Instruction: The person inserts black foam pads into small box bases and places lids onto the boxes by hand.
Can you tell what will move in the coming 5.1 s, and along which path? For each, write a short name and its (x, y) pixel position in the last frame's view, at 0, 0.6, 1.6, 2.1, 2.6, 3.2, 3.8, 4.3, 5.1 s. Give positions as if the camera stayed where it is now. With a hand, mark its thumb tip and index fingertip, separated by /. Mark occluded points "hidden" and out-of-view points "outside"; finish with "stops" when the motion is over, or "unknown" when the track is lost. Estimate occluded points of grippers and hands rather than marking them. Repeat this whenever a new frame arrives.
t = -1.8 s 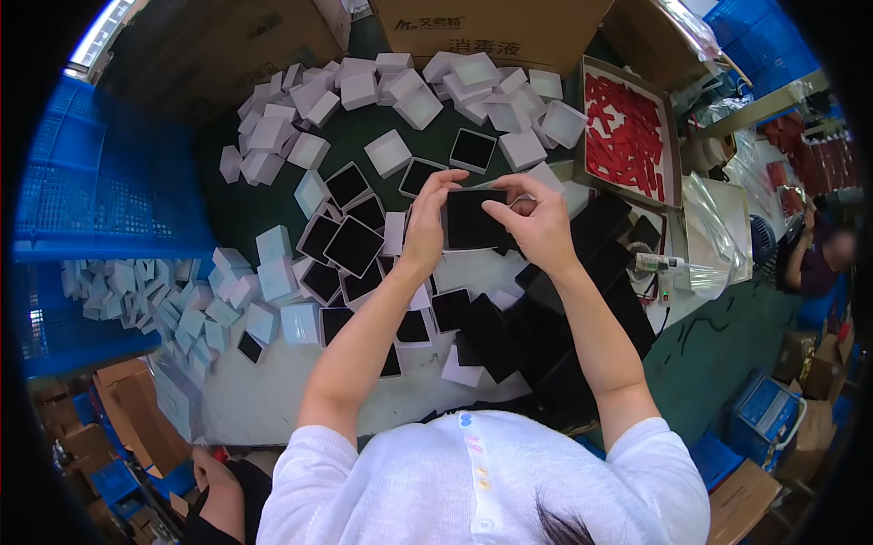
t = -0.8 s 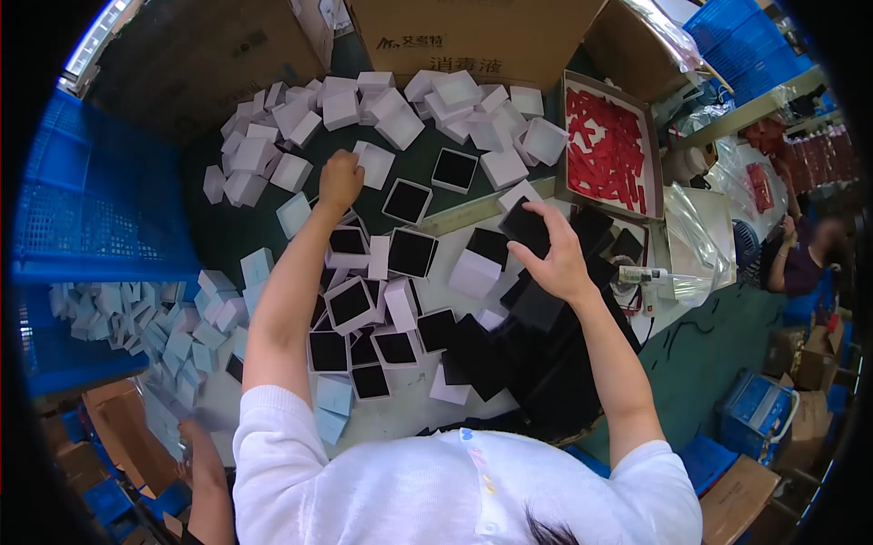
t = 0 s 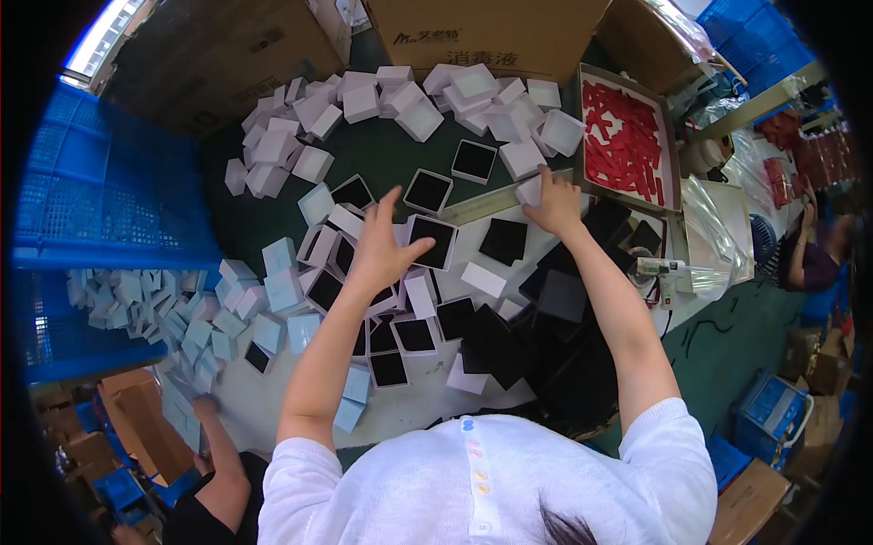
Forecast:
white box base: (531, 191) (423, 216) (443, 257) hidden hidden hidden hidden hidden hidden
black foam pad: (503, 240) (499, 232) (443, 255) hidden hidden hidden hidden hidden hidden
white box base: (420, 119) (420, 119) (419, 115) (443, 199) (406, 276) (362, 296) (343, 273) hidden hidden
black foam pad: hidden hidden (493, 234) (465, 208) (407, 272) (357, 292) (343, 268) hidden hidden
long black foam strip: hidden hidden hidden hidden hidden (572, 256) (580, 250) (528, 274) (564, 263)
left hand: (420, 241)/(396, 185) (407, 227)/(391, 184) (416, 120)/(398, 103) (442, 202)/(434, 168) (379, 256)/(387, 244) (356, 271)/(357, 263) (379, 292)/(358, 266) (531, 257)/(512, 232) (566, 292)/(554, 251)
right hand: (528, 210)/(543, 170) (499, 243)/(493, 202) (496, 254)/(494, 210) (466, 233)/(455, 193) (524, 263)/(512, 232) (581, 272)/(609, 241) (612, 260)/(657, 241) (601, 270)/(613, 232) (563, 235)/(576, 212)

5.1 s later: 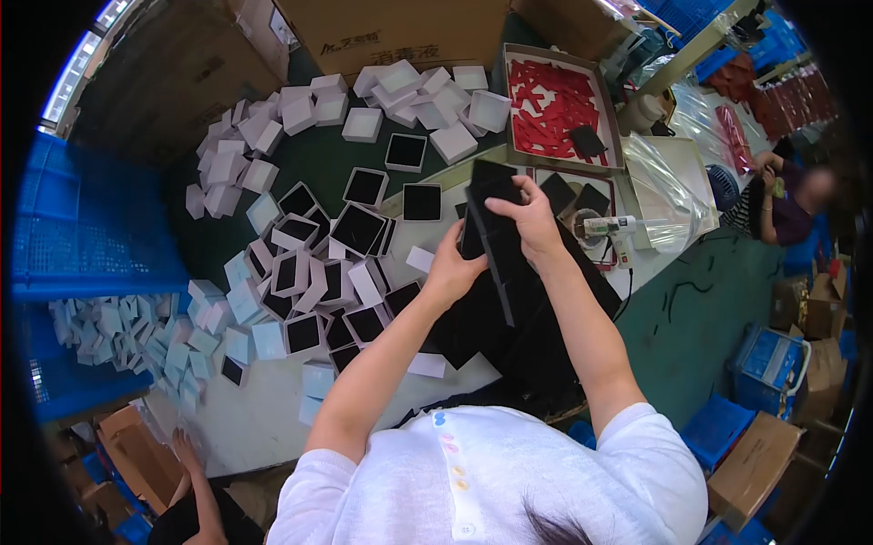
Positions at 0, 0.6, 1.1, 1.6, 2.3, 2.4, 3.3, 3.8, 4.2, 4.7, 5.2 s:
long black foam strip: (496, 232) (495, 207) (501, 222) (510, 218) hidden hidden hidden hidden hidden hidden hidden
white box base: (453, 142) (453, 142) (453, 142) (456, 141) (416, 188) (426, 199) (396, 268) hidden hidden hidden hidden
black foam pad: (587, 142) (587, 142) (587, 142) (587, 142) (587, 142) (587, 142) (580, 135) (534, 114) (458, 154) (407, 167) (366, 229)
white box base: hidden hidden hidden (438, 109) (438, 109) (438, 109) (440, 106) (444, 140) (456, 160) (409, 172) (370, 233)
left hand: (500, 258)/(485, 221) (508, 238)/(479, 195) (482, 219)/(451, 198) (443, 146)/(434, 124) (428, 217)/(409, 162) (435, 232)/(414, 165) (435, 134)/(436, 102) (425, 135)/(427, 101) (450, 143)/(446, 141) (429, 162)/(397, 153) (380, 242)/(379, 188)
right hand: (487, 202)/(501, 180) (483, 205)/(498, 166) (504, 203)/(504, 190) (513, 223)/(520, 195) (516, 202)/(526, 196) (519, 190)/(526, 187) (577, 149)/(589, 122) (540, 116)/(541, 102) (467, 137)/(451, 117) (441, 173)/(463, 182) (583, 408)/(571, 390)

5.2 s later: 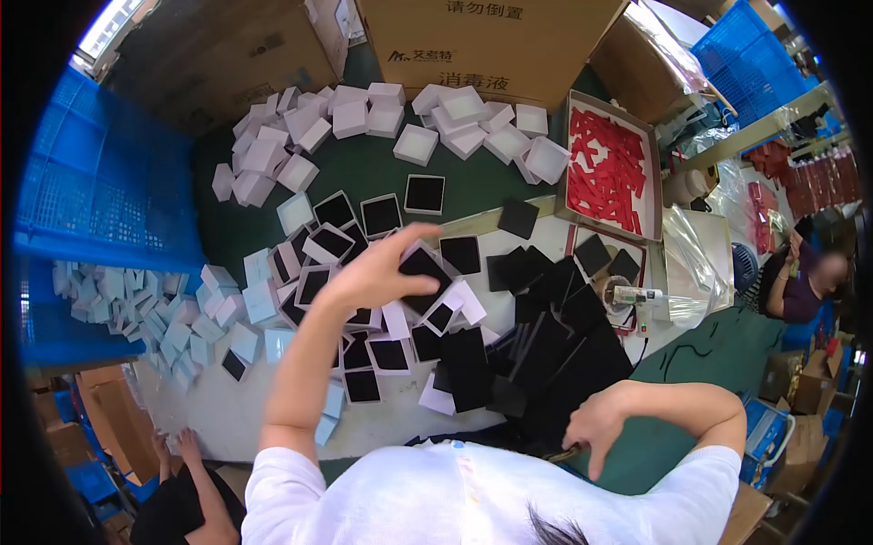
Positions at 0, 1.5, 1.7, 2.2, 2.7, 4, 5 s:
white box base: hidden (405, 268) (346, 256) hidden hidden hidden hidden
black foam pad: hidden (405, 266) (346, 256) hidden hidden hidden hidden
white box base: (547, 159) (535, 169) (491, 178) (481, 171) hidden hidden hidden
white box base: hidden hidden hidden hidden hidden (461, 194) (388, 308)
black foam pad: hidden hidden hidden hidden hidden (558, 268) (389, 307)
left hand: (430, 287)/(437, 230) (415, 275)/(402, 223) (363, 264)/(346, 212) (475, 174)/(450, 158) (504, 159)/(479, 140) (448, 189)/(447, 149) (383, 293)/(377, 279)
right hand: (587, 469)/(578, 449) (547, 154)/(540, 136) (493, 162)/(497, 149) (507, 295)/(500, 268) (509, 293)/(510, 261) (551, 281)/(566, 252) (491, 178)/(504, 148)

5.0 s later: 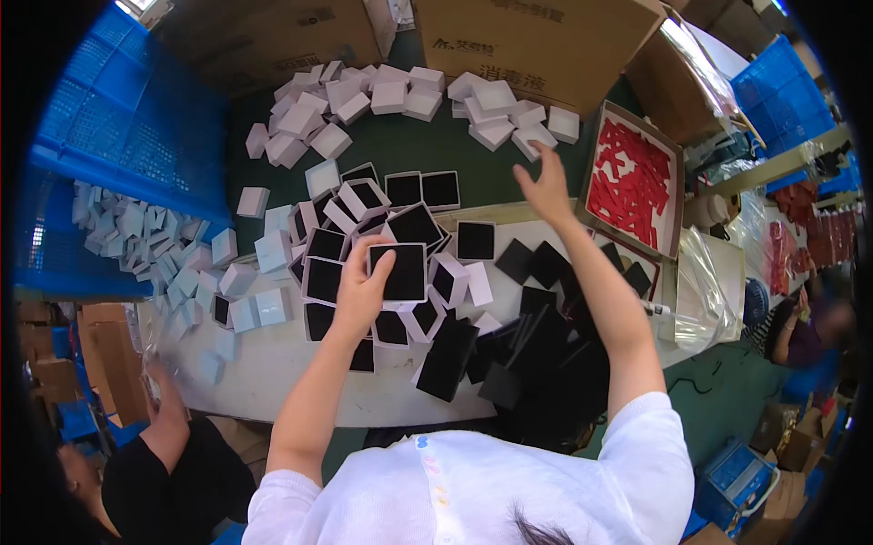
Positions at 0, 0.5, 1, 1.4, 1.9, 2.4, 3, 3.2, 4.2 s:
white box base: (397, 272) (313, 293) hidden hidden hidden hidden hidden hidden hidden
black foam pad: (398, 271) (308, 296) hidden hidden hidden hidden hidden hidden hidden
white box base: (533, 140) (486, 175) (472, 185) stops
white box base: hidden (460, 141) (461, 149) (465, 148) (486, 201) (373, 278) hidden hidden hidden
black foam pad: (516, 260) (516, 260) (509, 249) (530, 198) (486, 199) (369, 276) hidden hidden hidden
white box base: hidden hidden (394, 155) (394, 155) (394, 155) (400, 153) (454, 192) (449, 197) (327, 254)
black foam pad: hidden hidden hidden (538, 236) (532, 236) (528, 235) (500, 185) (468, 184) (323, 252)
left hand: (395, 256)/(391, 243) (308, 281)/(281, 257) (446, 158)/(444, 151) (447, 154)/(445, 154) (455, 175)/(475, 175) (404, 167)/(390, 142) (455, 219)/(446, 153) (459, 230)/(441, 158) (326, 237)/(313, 229)
right hand: (516, 168)/(532, 142) (467, 137)/(472, 132) (506, 265)/(513, 227) (538, 189)/(537, 182) (514, 166)/(494, 158) (531, 252)/(534, 216) (508, 179)/(512, 160) (481, 175)/(483, 152) (417, 237)/(417, 235)

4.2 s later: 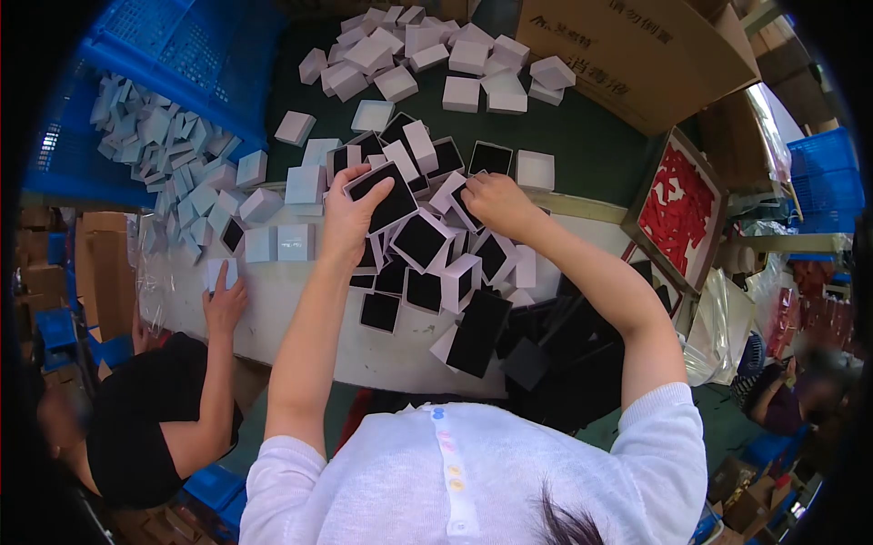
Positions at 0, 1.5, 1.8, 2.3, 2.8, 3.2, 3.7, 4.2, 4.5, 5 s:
white box base: (379, 199) (382, 172) (382, 172) (382, 172) hidden hidden hidden hidden hidden hidden
black foam pad: (379, 196) (382, 171) (382, 171) (382, 171) hidden hidden hidden hidden hidden hidden
bunch of black foam pads: (546, 320) (558, 318) (565, 302) (580, 266) (561, 241) (551, 263) (521, 239) (520, 230) (561, 214) (565, 199)
white box base: (506, 95) (506, 95) (506, 95) (506, 95) (507, 116) (507, 155) (499, 255) (493, 240) (495, 233) (535, 222)
left hand: (392, 181)/(373, 169) (379, 379)/(365, 365) (557, 305)/(564, 253) (567, 268)/(574, 240) (507, 124)/(496, 119) (507, 177)/(492, 115) (498, 274)/(502, 201) (507, 232)/(494, 220) (486, 210)/(475, 185) (533, 227)/(542, 179)
right hand: (477, 204)/(477, 202) (580, 339)/(547, 302) (590, 312)/(580, 278) (593, 283)/(586, 255) (551, 278)/(563, 230) (560, 289)/(567, 232) (546, 270)/(530, 206) (539, 254)/(512, 196) (553, 235)/(551, 179) (554, 214)/(553, 177)

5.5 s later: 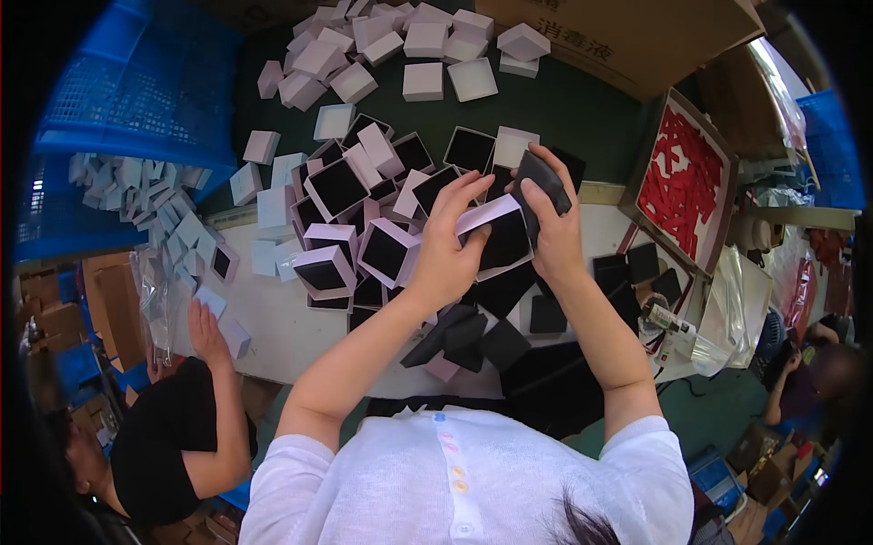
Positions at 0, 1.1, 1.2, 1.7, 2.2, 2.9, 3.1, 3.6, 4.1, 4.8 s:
white box base: (514, 146) (519, 150) (519, 153) (509, 161) (480, 193) hidden hidden hidden hidden hidden
bunch of black foam pads: (542, 184) (570, 158) (564, 163) (521, 175) (568, 164) (503, 157) (492, 175) (500, 180) (496, 267) hidden
white box base: (472, 79) (472, 79) (472, 79) (472, 79) (472, 79) (479, 137) (486, 174) (499, 181) (529, 279) (529, 279)
white box base with black pad: hidden hidden hidden hidden hidden (427, 62) (427, 62) (427, 62) (427, 69) (429, 152)
white box base: hidden hidden hidden hidden hidden (421, 79) (421, 79) (421, 79) (430, 81) (442, 84)
black foam pad: (566, 172) (566, 172) (566, 172) (566, 172) (566, 172) (566, 172) (566, 172) (566, 172) (553, 175) (533, 156)
left hand: (488, 225)/(490, 172) (516, 137)/(489, 127) (505, 141)/(485, 126) (510, 112)/(522, 117) (502, 197)/(502, 134) (467, 135)/(471, 96) (482, 126)/(492, 118) (515, 169)/(503, 128) (428, 97)/(421, 84) (442, 115)/(431, 61)
right hand: (522, 181)/(529, 149) (541, 158)/(575, 139) (534, 165)/(568, 140) (488, 192)/(517, 139) (592, 131)/(575, 114) (488, 159)/(515, 122) (496, 168)/(494, 133) (555, 128)/(534, 104) (551, 190)/(554, 161) (507, 175)/(536, 132)

